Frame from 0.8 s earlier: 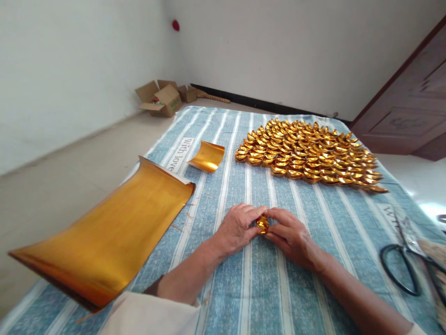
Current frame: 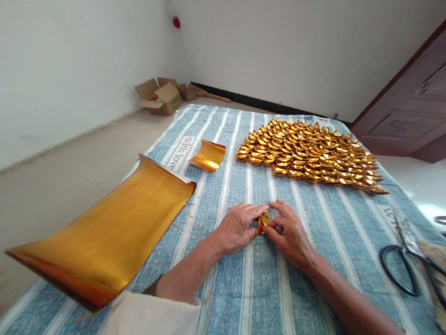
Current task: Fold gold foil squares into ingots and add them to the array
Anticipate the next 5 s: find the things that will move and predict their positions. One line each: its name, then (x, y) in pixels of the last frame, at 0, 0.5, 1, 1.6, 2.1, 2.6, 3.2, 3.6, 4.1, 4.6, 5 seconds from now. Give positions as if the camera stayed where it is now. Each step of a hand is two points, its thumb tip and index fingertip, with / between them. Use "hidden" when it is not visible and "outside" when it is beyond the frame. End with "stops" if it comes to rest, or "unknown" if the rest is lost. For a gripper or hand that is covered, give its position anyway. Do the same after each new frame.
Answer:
left hand: (255, 230)/(269, 208) (259, 222)/(269, 207) (258, 221)/(269, 207) (260, 221)/(268, 215) (258, 221)/(268, 216) (256, 220)/(264, 208) (261, 226)/(268, 214) (262, 217)/(263, 210) (264, 218)/(264, 208) stops

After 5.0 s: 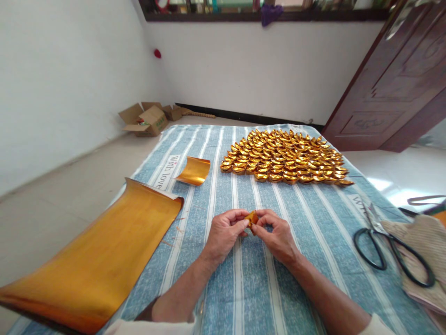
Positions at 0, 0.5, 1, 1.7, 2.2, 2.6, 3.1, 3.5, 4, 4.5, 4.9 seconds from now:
left hand: (250, 222)/(251, 215) (250, 222)/(251, 216) (250, 223)/(252, 217) (251, 221)/(250, 214) (252, 221)/(250, 221) (255, 223)/(256, 223) (255, 224)/(255, 228) (249, 218)/(247, 221) (249, 219)/(250, 221) (250, 219)/(250, 223) (251, 218)/(253, 219)
right hand: (253, 225)/(256, 233) (255, 224)/(260, 233) (252, 227)/(253, 233) (251, 227)/(257, 216) (251, 224)/(259, 213) (251, 225)/(258, 214) (251, 226)/(257, 215) (250, 230)/(251, 214) (250, 229)/(249, 216) stops

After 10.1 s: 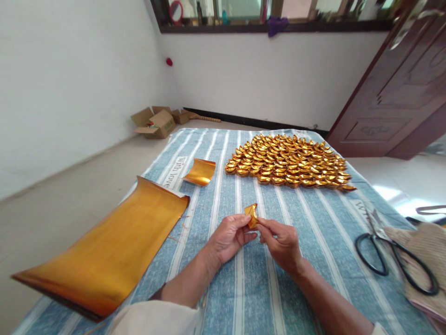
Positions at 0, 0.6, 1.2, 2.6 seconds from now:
right hand: (259, 227)/(252, 222) (258, 228)/(252, 213) (258, 227)/(250, 224) (262, 223)/(263, 223)

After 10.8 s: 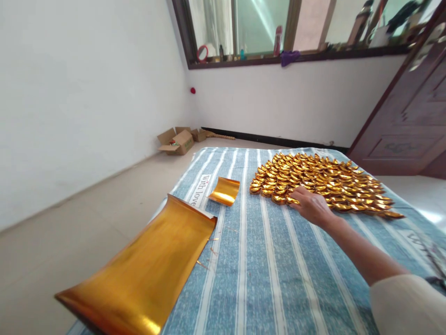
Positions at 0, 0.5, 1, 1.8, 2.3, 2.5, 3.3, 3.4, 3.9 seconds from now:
right hand: (292, 202)/(292, 201) (286, 200)/(287, 204) (292, 192)/(290, 197) (285, 217)/(283, 225) (285, 218)/(283, 225) (285, 217)/(283, 225) (290, 210)/(288, 216) stops

